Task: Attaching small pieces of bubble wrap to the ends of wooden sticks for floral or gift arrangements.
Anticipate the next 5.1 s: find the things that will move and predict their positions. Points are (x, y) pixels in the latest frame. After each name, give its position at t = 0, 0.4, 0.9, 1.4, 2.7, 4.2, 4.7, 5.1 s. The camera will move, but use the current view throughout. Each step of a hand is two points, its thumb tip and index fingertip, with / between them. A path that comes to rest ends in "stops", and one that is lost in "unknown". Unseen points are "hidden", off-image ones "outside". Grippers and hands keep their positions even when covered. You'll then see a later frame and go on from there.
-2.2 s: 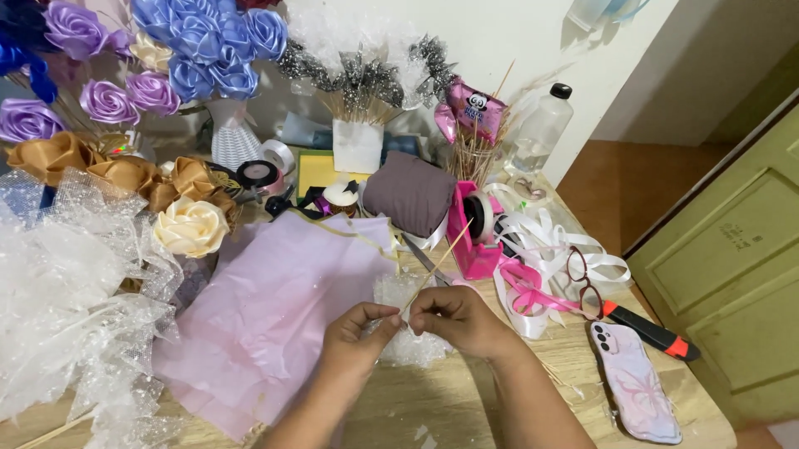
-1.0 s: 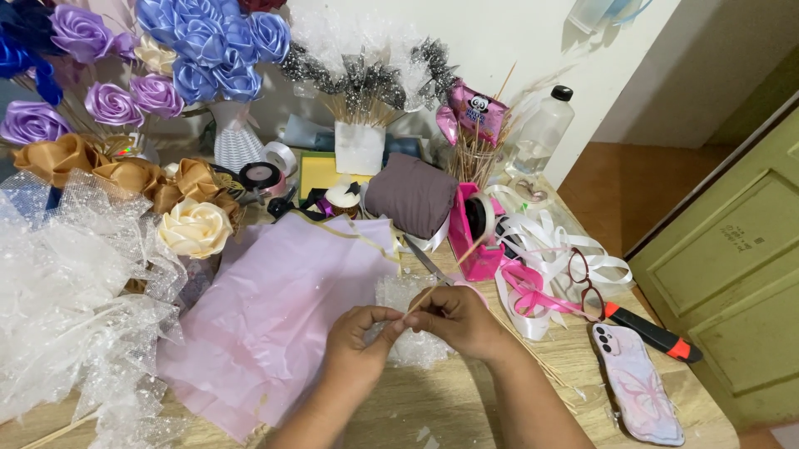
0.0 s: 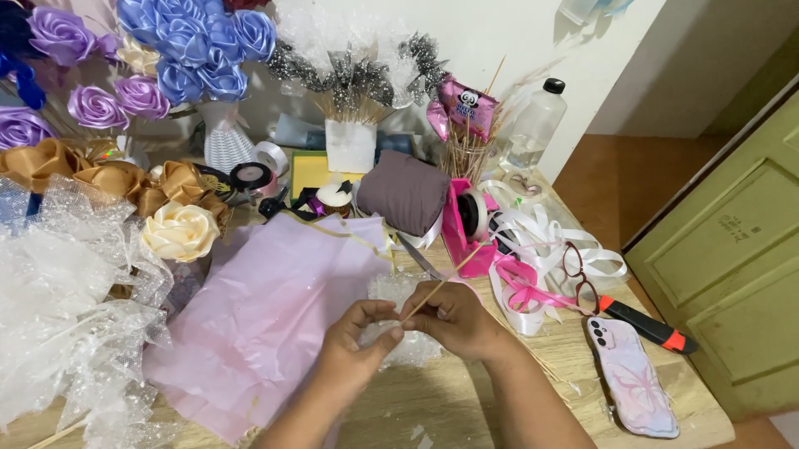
wooden stick: (441, 284) (433, 277) (438, 278) (432, 278) (402, 305) (215, 422) hidden hidden
sparkly white wrap piece: (404, 348) (393, 358) (394, 356) (392, 365) (417, 381) outside outside outside
left hand: (401, 331)/(399, 322) (401, 336)/(401, 343) (405, 340)/(402, 333) (403, 339)/(401, 346) (376, 322)/(406, 307) (244, 445)/(242, 428) outside outside
right hand: (401, 323)/(403, 322) (410, 331)/(399, 312) (406, 330)/(406, 328) (407, 330)/(397, 312) (396, 334)/(398, 343) (411, 321)/(409, 297) (410, 333)/(405, 327) (473, 341)/(466, 328)

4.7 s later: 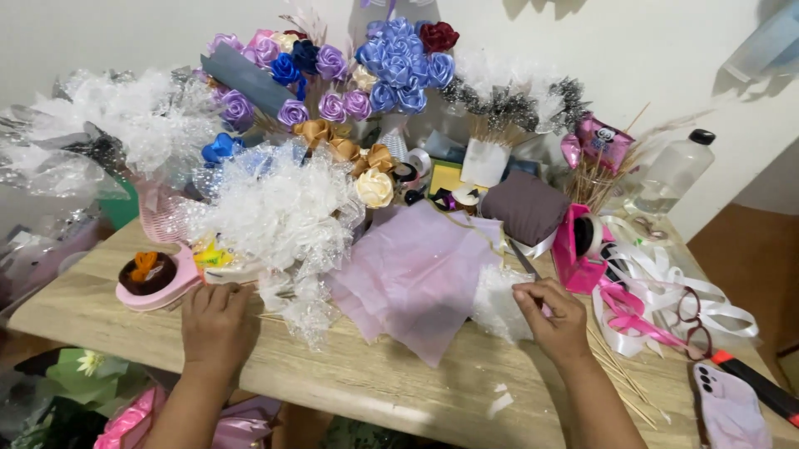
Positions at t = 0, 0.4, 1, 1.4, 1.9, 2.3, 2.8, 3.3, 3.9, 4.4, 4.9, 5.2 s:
wooden stick: hidden hidden hidden (610, 387) (602, 404) (582, 361) (559, 356) (563, 358) (559, 351) (547, 347) (570, 342) (565, 342)
left hand: (243, 306)/(251, 288) (230, 316)/(233, 283) (467, 344)/(476, 329) (488, 320)/(499, 315) (513, 309)/(496, 326) (511, 315)/(510, 320) (517, 337)/(505, 315) (506, 307)/(495, 322) (491, 295)/(496, 277) (517, 307)/(511, 307) (519, 314)/(513, 327) (541, 314)/(518, 331)
right hand: (516, 295)/(513, 290) (566, 330)/(562, 318) (594, 378)/(612, 391) (627, 415)/(631, 412) (607, 419)/(614, 420) (585, 368)/(584, 366) (561, 358)/(561, 369) (566, 362)/(565, 366) (562, 352)/(557, 357) (549, 348)/(548, 350) (577, 351)/(571, 355) (566, 346)/(567, 356)

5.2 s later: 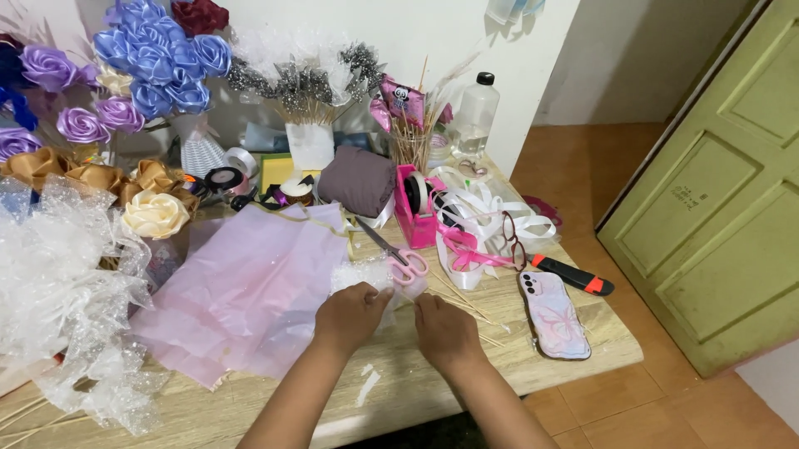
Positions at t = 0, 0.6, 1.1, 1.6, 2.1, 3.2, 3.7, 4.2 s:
wooden stick: (417, 303) (422, 319) (423, 322) (440, 320) (394, 360) hidden (391, 406) (354, 391)
sparkly white wrap piece: (365, 287) (366, 286) (280, 252) (339, 309) (350, 326) (383, 385) (380, 388) (390, 403)
left hand: (386, 288)/(373, 310) (366, 294)/(364, 304) (279, 279)/(277, 276) (309, 334)/(299, 306) (330, 339)/(339, 344) (336, 399)/(350, 378) (332, 403)/(348, 389) (366, 424)/(368, 402)
right hand: (417, 307)/(423, 314) (423, 323)/(427, 330) (426, 326)/(429, 332) (437, 326)/(436, 319) (409, 376)/(410, 363) (410, 406)/(412, 399) (411, 414)/(403, 407) (389, 422)/(371, 412)

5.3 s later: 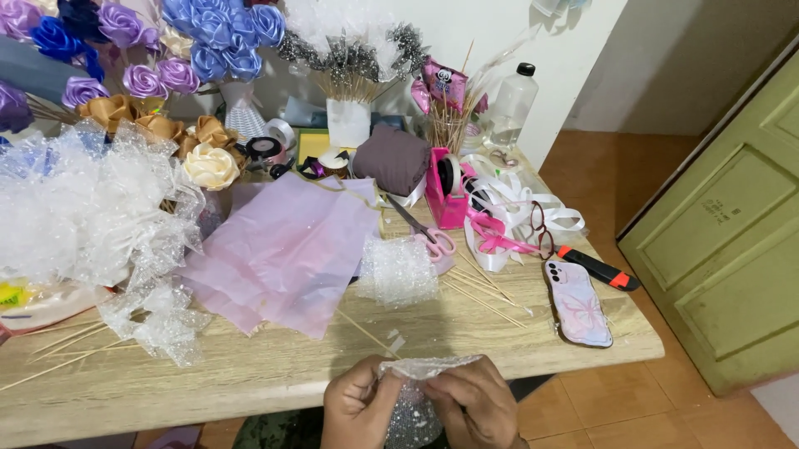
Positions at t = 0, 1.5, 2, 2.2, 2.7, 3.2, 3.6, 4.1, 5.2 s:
sparkly white wrap piece: (418, 393) (416, 369) (409, 356) (406, 352) (415, 371) (402, 359) (399, 353) (401, 352) (385, 330)
left hand: (402, 368)/(413, 375) (423, 381)/(415, 366) (417, 379)/(404, 354) (405, 374)/(404, 361) (397, 382)/(395, 349) (403, 374)/(402, 352) (401, 370)/(402, 348) (402, 373)/(407, 352) (386, 368)/(364, 341)
right hand: (424, 383)/(435, 379) outside/(422, 432) (422, 369)/(417, 338) (417, 364)/(414, 354) (418, 376)/(407, 363) (432, 368)/(426, 380) (422, 370)/(417, 371) (418, 365)/(416, 348) (418, 335)/(419, 332)

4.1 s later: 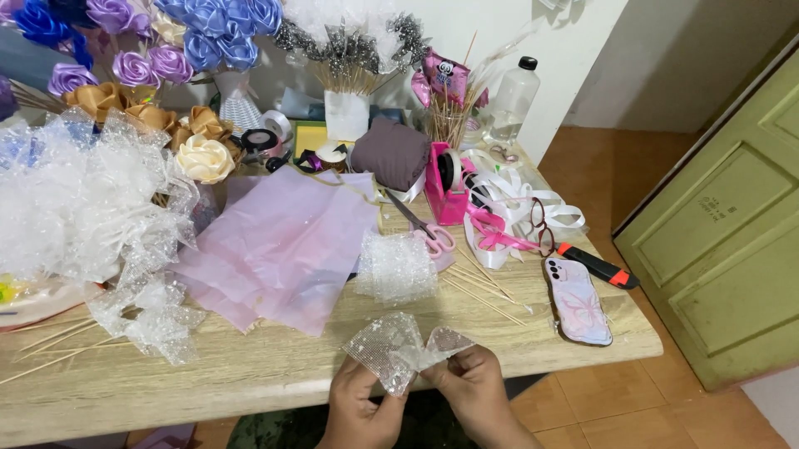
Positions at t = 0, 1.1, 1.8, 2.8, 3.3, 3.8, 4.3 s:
sparkly white wrap piece: (403, 352) (388, 329) hidden (396, 271) stops
left hand: (405, 373)/(410, 351) (388, 367)/(365, 340) (416, 281)/(419, 284) (372, 239)/(369, 239) stops
right hand: (421, 364)/(418, 347) (421, 334)/(423, 331) (435, 267)/(428, 270) (458, 184)/(455, 190) (465, 196)/(466, 197) (462, 199)/(460, 204) (462, 204)/(463, 203)

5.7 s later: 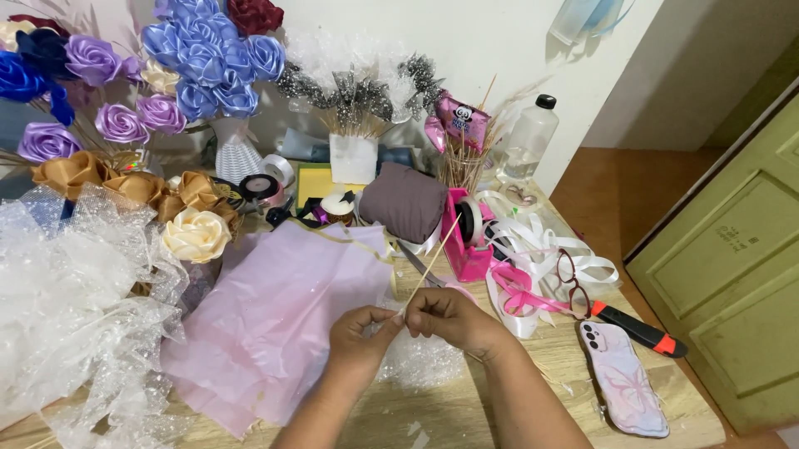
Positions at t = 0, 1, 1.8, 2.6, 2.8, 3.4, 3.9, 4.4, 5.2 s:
wooden stick: (429, 267) (421, 252) (448, 299) (448, 278) (448, 275) (444, 277) (447, 280) (447, 280) (455, 293)
left hand: (402, 319)/(400, 319) (407, 321)/(407, 318) (401, 326)/(401, 340) (400, 326)/(398, 316) (404, 330)/(398, 318) (406, 336)/(404, 341) (407, 331)/(403, 340) (408, 334)/(403, 341) (407, 330)/(409, 346)
right hand: (408, 317)/(413, 328) (405, 312)/(410, 319) (408, 334)/(394, 301) (408, 316)/(404, 317) (408, 314)/(404, 317) (412, 326)/(406, 314) (412, 322)/(411, 322) (411, 327)/(406, 328) (416, 327)/(406, 307)

